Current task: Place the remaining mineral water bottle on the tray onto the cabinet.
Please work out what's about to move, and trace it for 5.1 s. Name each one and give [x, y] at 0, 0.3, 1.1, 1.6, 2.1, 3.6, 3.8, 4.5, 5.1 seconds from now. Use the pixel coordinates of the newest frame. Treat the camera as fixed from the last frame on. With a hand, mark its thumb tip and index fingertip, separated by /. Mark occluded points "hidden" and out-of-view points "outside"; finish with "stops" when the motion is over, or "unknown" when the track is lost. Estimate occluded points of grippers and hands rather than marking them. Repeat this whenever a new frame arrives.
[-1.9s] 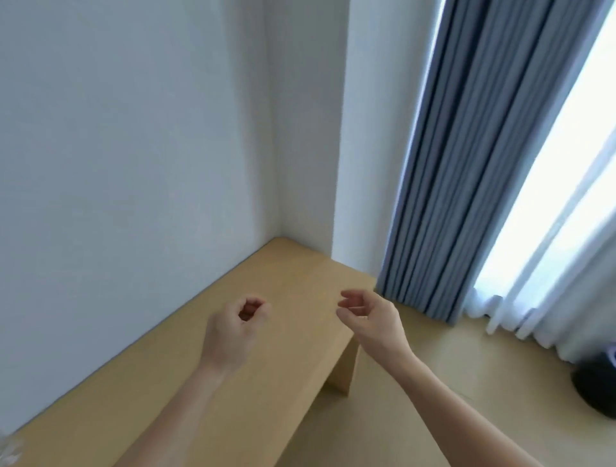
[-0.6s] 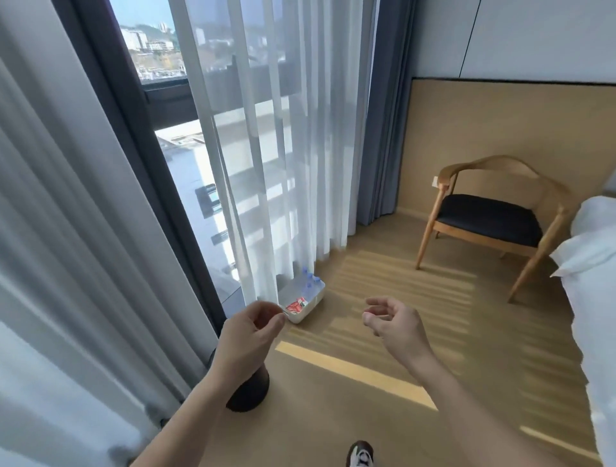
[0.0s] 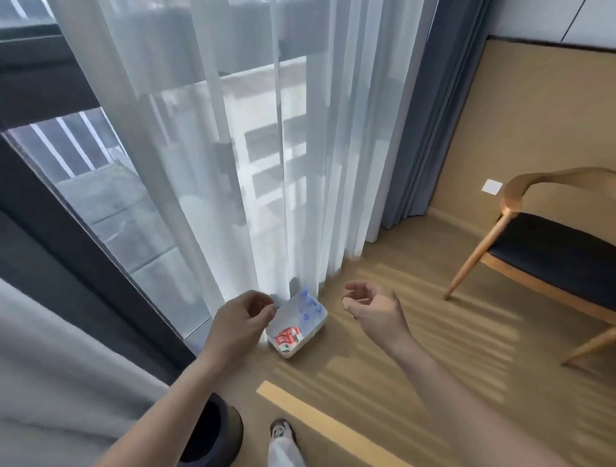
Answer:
ribbed water bottle with logo on blue cap: [305, 319] [305, 319] [309, 319] [309, 288] [292, 187] hidden hidden hidden hidden
small smooth water bottle with blue cap: [317, 313] [317, 313] [318, 310] [328, 288] [321, 185] hidden hidden hidden hidden
left hand: [273, 308]/[277, 308] [295, 263]/[296, 264] [314, 322]/[304, 312] [314, 290]/[304, 285] [288, 188]/[277, 193] unknown
right hand: [345, 301]/[343, 291] [338, 255]/[336, 247] [321, 311]/[318, 300] [327, 289]/[326, 281] [319, 183]/[316, 175] unknown

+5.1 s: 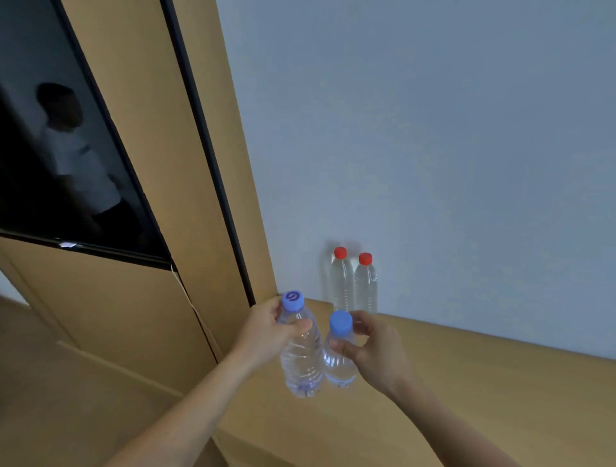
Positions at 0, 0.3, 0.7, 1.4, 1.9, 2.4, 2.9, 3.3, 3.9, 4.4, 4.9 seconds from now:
ribbed water bottle with logo on blue cap: [300, 347] [326, 323] [335, 305] stops
small smooth water bottle with blue cap: [340, 350] [360, 335] [357, 310] [362, 312] stops
left hand: [309, 326]/[304, 314] [338, 305]/[332, 301] [342, 294]/[339, 287] [338, 273]/[330, 255] outside unknown
right hand: [329, 342]/[335, 321] [354, 326]/[361, 310] [351, 305]/[355, 291] [353, 299]/[378, 286] outside unknown

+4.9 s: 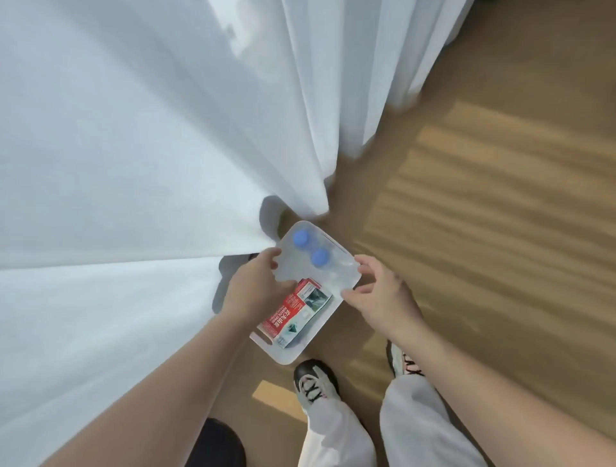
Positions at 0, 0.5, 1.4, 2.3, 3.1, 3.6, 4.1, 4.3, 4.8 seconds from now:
left hand: [298, 280]/[280, 247] [313, 247]/[304, 232] unknown
right hand: [340, 291]/[349, 256] [320, 270]/[318, 248] unknown

